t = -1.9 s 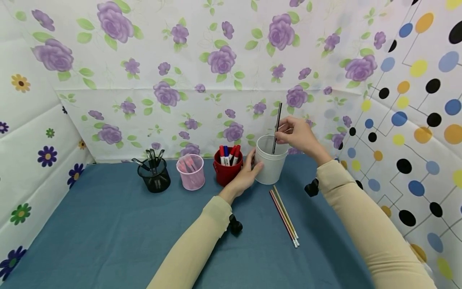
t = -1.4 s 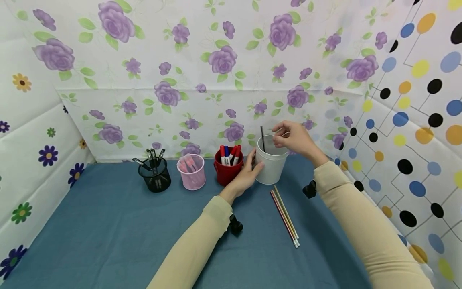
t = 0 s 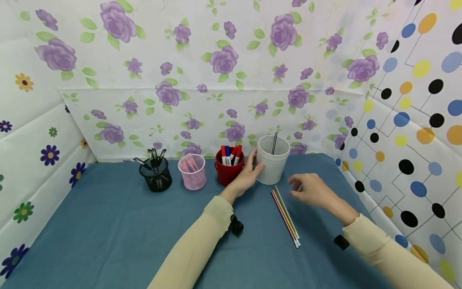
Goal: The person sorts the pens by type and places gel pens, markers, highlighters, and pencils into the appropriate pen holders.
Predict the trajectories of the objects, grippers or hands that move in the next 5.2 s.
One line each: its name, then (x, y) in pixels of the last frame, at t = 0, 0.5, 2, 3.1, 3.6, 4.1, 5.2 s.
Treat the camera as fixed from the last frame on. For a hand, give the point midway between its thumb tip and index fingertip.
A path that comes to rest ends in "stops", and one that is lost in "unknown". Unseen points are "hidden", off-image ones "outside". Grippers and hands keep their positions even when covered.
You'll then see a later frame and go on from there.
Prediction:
red striped pencil: (284, 218) (284, 218) (283, 216) (302, 167) (308, 142) (303, 122) (276, 132)
right hand: (284, 188) (277, 204) (274, 209) (297, 164) (302, 141) (297, 122) (272, 134)

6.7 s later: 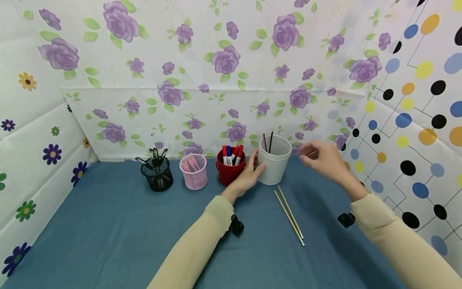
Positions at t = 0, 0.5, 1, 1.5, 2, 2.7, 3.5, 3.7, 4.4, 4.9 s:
yellow pencil: (289, 218) (289, 218) (289, 218) (289, 218) (286, 219) (287, 215) (303, 173) (308, 154) (301, 124) (289, 119)
right hand: (295, 155) (288, 179) (280, 199) (277, 205) (275, 207) (277, 204) (297, 164) (303, 149) (297, 120) (285, 116)

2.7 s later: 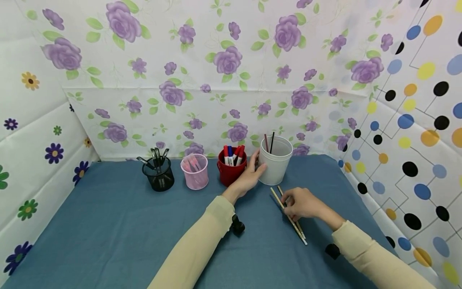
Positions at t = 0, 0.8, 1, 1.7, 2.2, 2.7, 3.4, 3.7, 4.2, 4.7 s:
yellow pencil: (288, 216) (305, 173) (310, 155) (303, 124) (290, 119) (282, 128) (273, 142) stops
right hand: (278, 205) (298, 165) (304, 149) (298, 120) (286, 117) (278, 126) (276, 133) (281, 134) (291, 148) (292, 172)

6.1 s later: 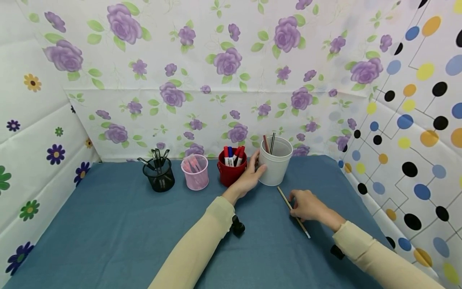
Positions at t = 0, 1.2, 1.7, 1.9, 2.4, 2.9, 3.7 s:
yellow pencil: (294, 212) (302, 178) (309, 144) (307, 135) (297, 120) (286, 121) (276, 130)
right hand: (284, 205) (297, 177) (303, 145) (300, 137) (291, 122) (281, 122) (272, 133)

